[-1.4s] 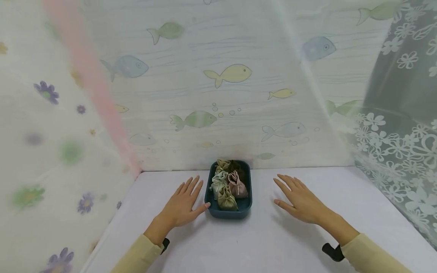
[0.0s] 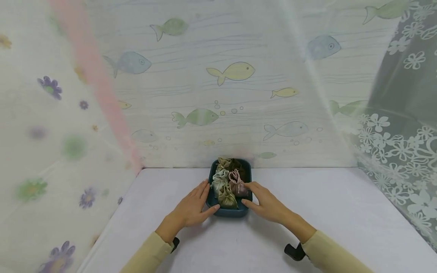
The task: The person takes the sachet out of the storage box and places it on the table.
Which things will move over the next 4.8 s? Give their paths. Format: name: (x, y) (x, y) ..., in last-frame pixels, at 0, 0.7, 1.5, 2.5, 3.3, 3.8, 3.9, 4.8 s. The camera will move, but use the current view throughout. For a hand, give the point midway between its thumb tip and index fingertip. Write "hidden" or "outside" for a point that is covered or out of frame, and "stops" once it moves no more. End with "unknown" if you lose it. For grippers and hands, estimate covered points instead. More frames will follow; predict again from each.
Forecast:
khaki drawstring sachet: (227, 199) (227, 199) (226, 198) (238, 190) (257, 185) (273, 178) (276, 177) (292, 172)
right hand: (240, 191) (225, 193) (225, 195) (238, 187) (256, 179) (273, 173) (276, 172) (293, 165)

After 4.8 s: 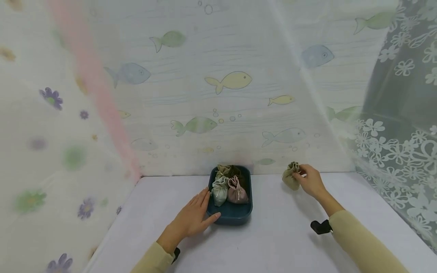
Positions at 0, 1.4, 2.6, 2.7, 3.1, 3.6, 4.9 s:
right hand: (292, 170) (299, 181) (258, 190) (255, 190) (245, 189) (236, 188) (238, 185)

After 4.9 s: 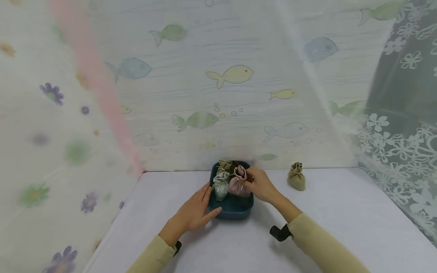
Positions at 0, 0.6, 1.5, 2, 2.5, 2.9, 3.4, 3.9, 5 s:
pink drawstring sachet: (239, 184) (257, 175) (272, 180) stops
pale mint drawstring sachet: (221, 187) (221, 187) (221, 187) (221, 187) (221, 187) (221, 187) (221, 187) (220, 186) (238, 178)
right hand: (239, 181) (258, 171) (273, 177) (274, 176) (263, 185) (240, 186) (224, 184) (221, 185) (239, 175)

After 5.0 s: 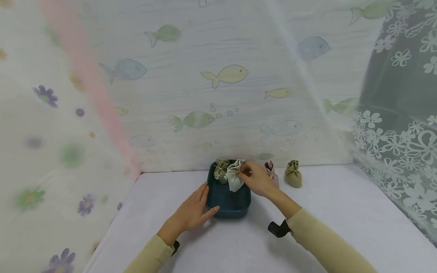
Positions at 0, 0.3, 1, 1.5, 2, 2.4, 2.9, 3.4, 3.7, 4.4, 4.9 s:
pale mint drawstring sachet: (234, 177) (250, 174) (283, 180) (292, 181) (292, 189) stops
right hand: (236, 174) (253, 173) (288, 178) (297, 181) (297, 185) (297, 187) (297, 190) (276, 190) (261, 189) (239, 172) (234, 169)

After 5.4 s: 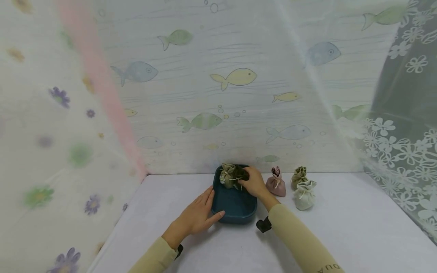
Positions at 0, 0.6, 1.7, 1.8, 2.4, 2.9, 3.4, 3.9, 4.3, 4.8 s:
dark brown drawstring sachet: (241, 177) (242, 181) (264, 190) (266, 191) (276, 202) (273, 203) (270, 206) stops
right hand: (238, 174) (238, 176) (262, 180) (264, 181) (276, 190) (278, 193) (277, 193) (251, 187) (228, 176) (230, 172)

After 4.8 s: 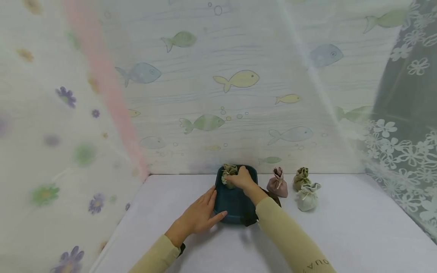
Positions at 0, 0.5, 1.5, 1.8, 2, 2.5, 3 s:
khaki sachet with white flower: (229, 175) (229, 176) (228, 173) (226, 171) (229, 171) (257, 181) (292, 205)
right hand: (233, 171) (229, 171) (226, 167) (228, 162) (229, 162) (259, 169) (291, 192)

